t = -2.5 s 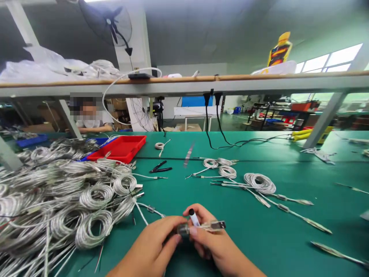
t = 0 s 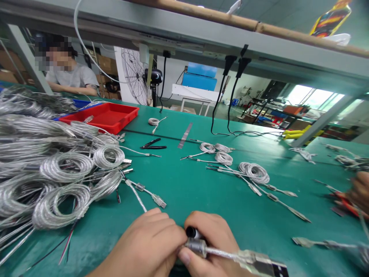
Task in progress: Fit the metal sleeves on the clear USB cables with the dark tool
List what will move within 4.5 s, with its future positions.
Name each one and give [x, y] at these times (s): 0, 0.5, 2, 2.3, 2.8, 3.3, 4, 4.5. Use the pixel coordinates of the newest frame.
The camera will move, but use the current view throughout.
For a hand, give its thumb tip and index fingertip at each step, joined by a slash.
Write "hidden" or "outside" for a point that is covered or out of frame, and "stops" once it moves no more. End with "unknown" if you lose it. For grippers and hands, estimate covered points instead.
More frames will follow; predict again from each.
dark pen-shaped tool with white barrel: [193, 232] [200, 236] [194, 233] [194, 235] [194, 236] [199, 233] [199, 231] [193, 229]
left hand: [175, 238]/[179, 256] [174, 235]/[179, 256] [176, 236]/[185, 253] [175, 235]/[185, 254] [173, 238]/[185, 254] [175, 232]/[188, 249] [175, 232]/[182, 252] [179, 231]/[182, 254]
right hand: [179, 253]/[193, 247] [175, 244]/[199, 248] [177, 260]/[196, 248] [180, 246]/[190, 248] [181, 243]/[185, 250] [183, 241]/[188, 247] [185, 240]/[186, 241] [184, 252]/[183, 235]

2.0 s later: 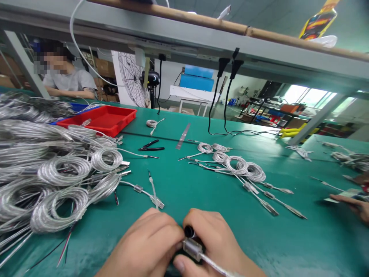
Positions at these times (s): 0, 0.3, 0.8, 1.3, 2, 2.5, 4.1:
dark pen-shaped tool with white barrel: [190, 232] [190, 233] [190, 234] [195, 231] [194, 230] [188, 227] [206, 235]
coiled clear USB cable: [188, 247] [189, 247] [189, 247] [187, 242] [188, 241] [187, 242] [167, 218]
right hand: [172, 257]/[192, 246] [176, 244]/[186, 246] [177, 242]/[182, 249] [179, 239]/[185, 245] [181, 238]/[182, 240] [179, 249]/[179, 234] [184, 232]/[196, 243]

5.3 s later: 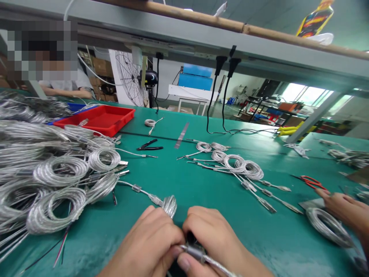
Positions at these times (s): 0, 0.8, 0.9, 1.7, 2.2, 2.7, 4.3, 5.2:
dark pen-shaped tool with white barrel: [191, 237] [200, 239] [198, 234] [190, 222] [185, 238] [186, 236] [197, 228] [190, 237]
coiled clear USB cable: [176, 231] [179, 236] [180, 239] [172, 252] [179, 255] [181, 254] [173, 243] [181, 255]
left hand: [182, 242]/[180, 254] [177, 230]/[181, 243] [179, 232]/[181, 246] [173, 240]/[171, 252] [179, 241]/[179, 256] [179, 249]/[181, 261] [181, 229]/[181, 229] [183, 244]/[180, 256]
right hand: [179, 261]/[189, 249] [175, 250]/[193, 248] [175, 258]/[191, 242] [179, 252]/[175, 218] [176, 273]/[182, 247] [175, 268]/[185, 250] [183, 231]/[194, 237] [179, 257]/[195, 249]

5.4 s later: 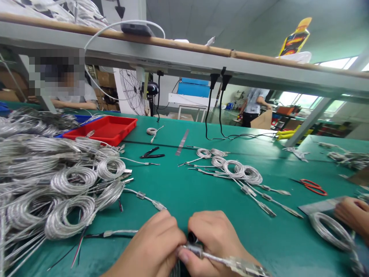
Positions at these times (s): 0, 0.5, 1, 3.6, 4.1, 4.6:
dark pen-shaped tool with white barrel: [193, 238] [199, 234] [192, 234] hidden hidden [198, 199]
coiled clear USB cable: [182, 256] [181, 252] [178, 253] outside hidden hidden
left hand: [184, 245]/[182, 260] [183, 236]/[182, 254] [184, 234]/[184, 256] outside unknown

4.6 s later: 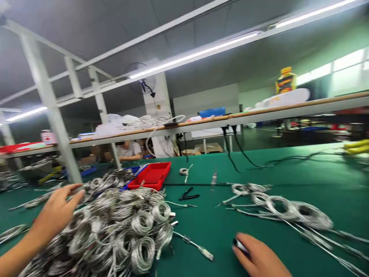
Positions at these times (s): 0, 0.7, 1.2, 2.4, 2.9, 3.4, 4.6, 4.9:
dark pen-shaped tool with white barrel: [241, 247] hidden hidden hidden hidden [230, 251] [234, 267] [233, 267]
coiled clear USB cable: [281, 208] [282, 208] [276, 221] hidden hidden [220, 260] [222, 266] [223, 265]
left hand: [80, 188]/[80, 187] [234, 264]/[235, 266] [220, 263]/[225, 266] unknown
right hand: [233, 245]/[234, 257] [275, 234]/[270, 217] [265, 235]/[264, 225] unknown

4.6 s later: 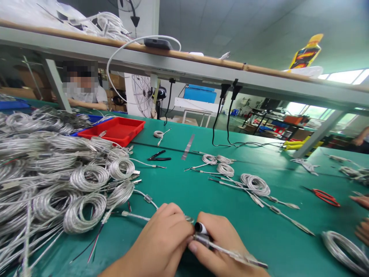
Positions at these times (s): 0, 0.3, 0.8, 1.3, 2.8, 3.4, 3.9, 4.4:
dark pen-shaped tool with white barrel: [201, 229] [201, 230] [203, 231] [201, 230] [211, 237] [201, 235] [203, 238] [203, 230]
coiled clear USB cable: [197, 239] [199, 242] [201, 243] [200, 242] [198, 241] [200, 247] [202, 250] [200, 241]
left hand: [186, 231]/[188, 249] [185, 234]/[193, 248] [187, 237]/[198, 245] [186, 235]/[194, 246] [186, 231]/[193, 247] [188, 235]/[191, 255] [190, 238]/[192, 257] [186, 235]/[193, 250]
right hand: [185, 237]/[203, 244] [190, 241]/[203, 245] [192, 244]/[201, 248] [196, 245]/[196, 242] [200, 237]/[208, 249] [189, 245]/[200, 249] [192, 248]/[203, 254] [192, 244]/[201, 248]

